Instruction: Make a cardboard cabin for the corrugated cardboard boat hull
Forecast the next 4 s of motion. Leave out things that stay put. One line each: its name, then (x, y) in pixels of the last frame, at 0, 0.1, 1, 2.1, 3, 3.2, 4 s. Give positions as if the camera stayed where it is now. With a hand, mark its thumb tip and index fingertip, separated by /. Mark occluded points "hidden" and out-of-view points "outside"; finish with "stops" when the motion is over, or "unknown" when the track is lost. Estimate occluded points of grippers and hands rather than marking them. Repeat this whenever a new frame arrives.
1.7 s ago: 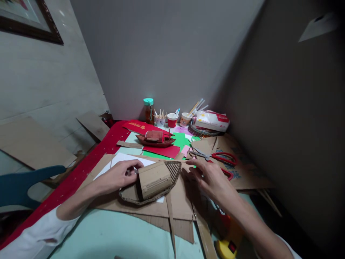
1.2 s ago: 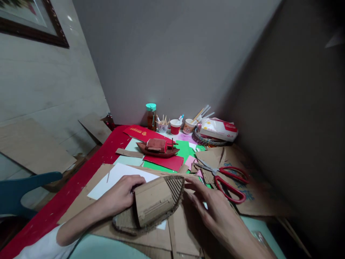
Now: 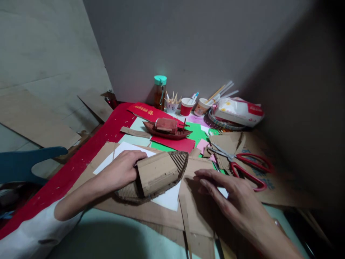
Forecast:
corrugated cardboard boat with cabin: (155, 177) (155, 176) (155, 177) (156, 176) (157, 176) (157, 176) (167, 191)
left hand: (143, 168)/(148, 171) (144, 168)/(149, 170) (126, 173)/(122, 171) (138, 169)/(140, 159) (141, 167)/(147, 159) (138, 168)/(140, 155) (101, 208)/(96, 209)
right hand: (204, 181)/(193, 178) (205, 179)/(195, 177) (225, 183)/(212, 178) (188, 174)/(177, 169) (178, 174)/(173, 179) (179, 175)/(172, 179) (247, 179)/(241, 188)

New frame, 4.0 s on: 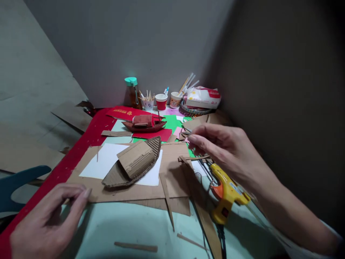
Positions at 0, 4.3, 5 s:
corrugated cardboard boat with cabin: (135, 163) (134, 158) (141, 155)
left hand: (90, 198)/(85, 200) (94, 167)/(95, 168) (117, 148)/(124, 142)
right hand: (188, 139)/(188, 148) (150, 194)/(142, 191) (173, 160)/(165, 156)

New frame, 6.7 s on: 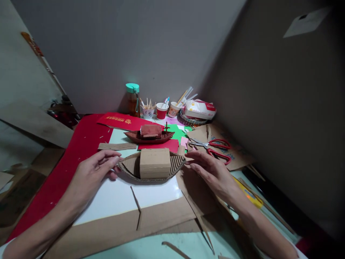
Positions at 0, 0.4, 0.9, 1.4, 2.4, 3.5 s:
corrugated cardboard boat with cabin: (154, 165) (152, 165) (151, 166) (154, 169) (149, 169) (143, 171)
long thin cardboard strip: (132, 156) (126, 159) (130, 156) (133, 158) hidden hidden
left hand: (121, 157)/(120, 155) (113, 154)/(112, 155) (124, 155)/(125, 153) (126, 158)/(131, 159) (129, 165)/(127, 164) (126, 170)/(124, 161)
right hand: (191, 164)/(186, 156) (204, 210)/(193, 203) (187, 153)/(187, 165) (174, 159)/(178, 165) (172, 164)/(174, 166) (169, 169)/(171, 166)

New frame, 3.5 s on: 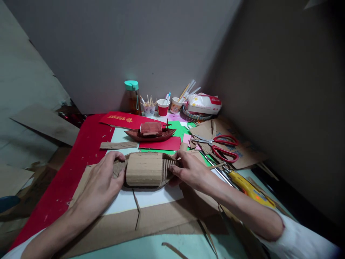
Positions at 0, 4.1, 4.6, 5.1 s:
corrugated cardboard boat with cabin: (144, 170) (148, 172) (147, 173) (153, 173)
left hand: (126, 170)/(125, 161) (119, 157)/(118, 159) (123, 159)/(123, 165) (126, 161)/(125, 164)

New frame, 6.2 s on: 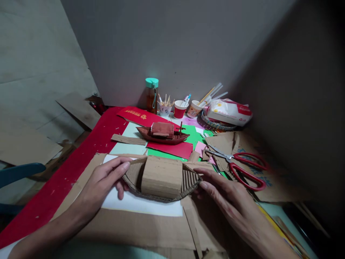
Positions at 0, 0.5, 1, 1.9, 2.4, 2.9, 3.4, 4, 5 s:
corrugated cardboard boat with cabin: (161, 179) (161, 178) (161, 179) (161, 178) (161, 179) (159, 179) (160, 182) (160, 180) (151, 181)
long thin cardboard strip: (170, 160) (170, 158) (163, 158) hidden hidden hidden hidden hidden hidden
left hand: (130, 161)/(134, 160) (142, 159)/(150, 148) (147, 158)/(154, 160) (143, 164)/(151, 167) (145, 164)/(153, 168) (146, 162)/(153, 162) (147, 164)/(152, 169) (144, 163)/(149, 167) (134, 172)/(136, 164)
right hand: (201, 181)/(189, 172) (200, 162)/(189, 155) (184, 162)/(173, 167) (182, 194)/(169, 176) (182, 192)/(171, 172) (164, 189)/(163, 162) (165, 195)/(161, 164) (166, 194)/(160, 162) (205, 187)/(193, 171)

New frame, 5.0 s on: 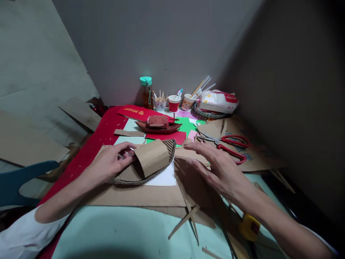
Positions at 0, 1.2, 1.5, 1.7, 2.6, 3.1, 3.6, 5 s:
left hand: (135, 155)/(136, 150) (146, 178)/(144, 174) (145, 177)/(144, 178) (145, 176)/(144, 178) (146, 177)/(144, 179) (148, 176)/(145, 182) (148, 176)/(147, 182) (150, 172)/(151, 182)
right hand: (189, 158)/(181, 149) (175, 163)/(163, 150) (171, 161)/(156, 149) (171, 161)/(155, 152) (172, 162)/(157, 151) (170, 166)/(156, 151) (166, 170)/(164, 143) (168, 166)/(163, 145)

